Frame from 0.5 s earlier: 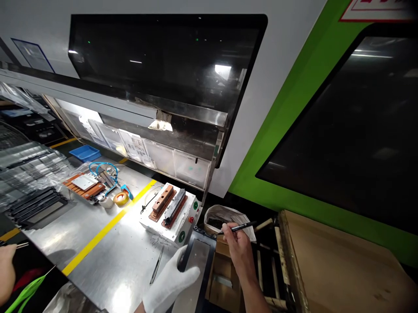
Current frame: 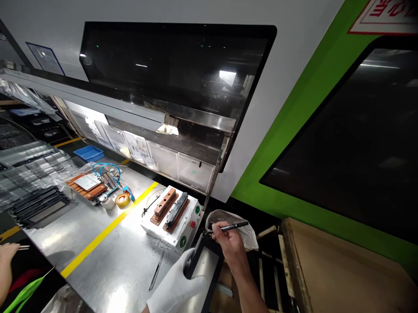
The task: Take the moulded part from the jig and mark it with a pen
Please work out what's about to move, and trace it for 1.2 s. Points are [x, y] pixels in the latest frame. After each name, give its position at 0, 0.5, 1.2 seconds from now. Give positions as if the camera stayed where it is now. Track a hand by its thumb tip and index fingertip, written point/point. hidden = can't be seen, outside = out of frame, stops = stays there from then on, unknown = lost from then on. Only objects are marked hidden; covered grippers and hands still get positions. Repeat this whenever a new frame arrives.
black rectangular moulded part: [202, 274] [195, 257] [203, 241]
black pen: [230, 228] [245, 271] outside
left hand: [199, 277]/[200, 249] [195, 240]/[189, 228] [199, 229]/[194, 220]
right hand: [215, 225]/[212, 229] [231, 264]/[228, 258] [231, 300]/[226, 295]

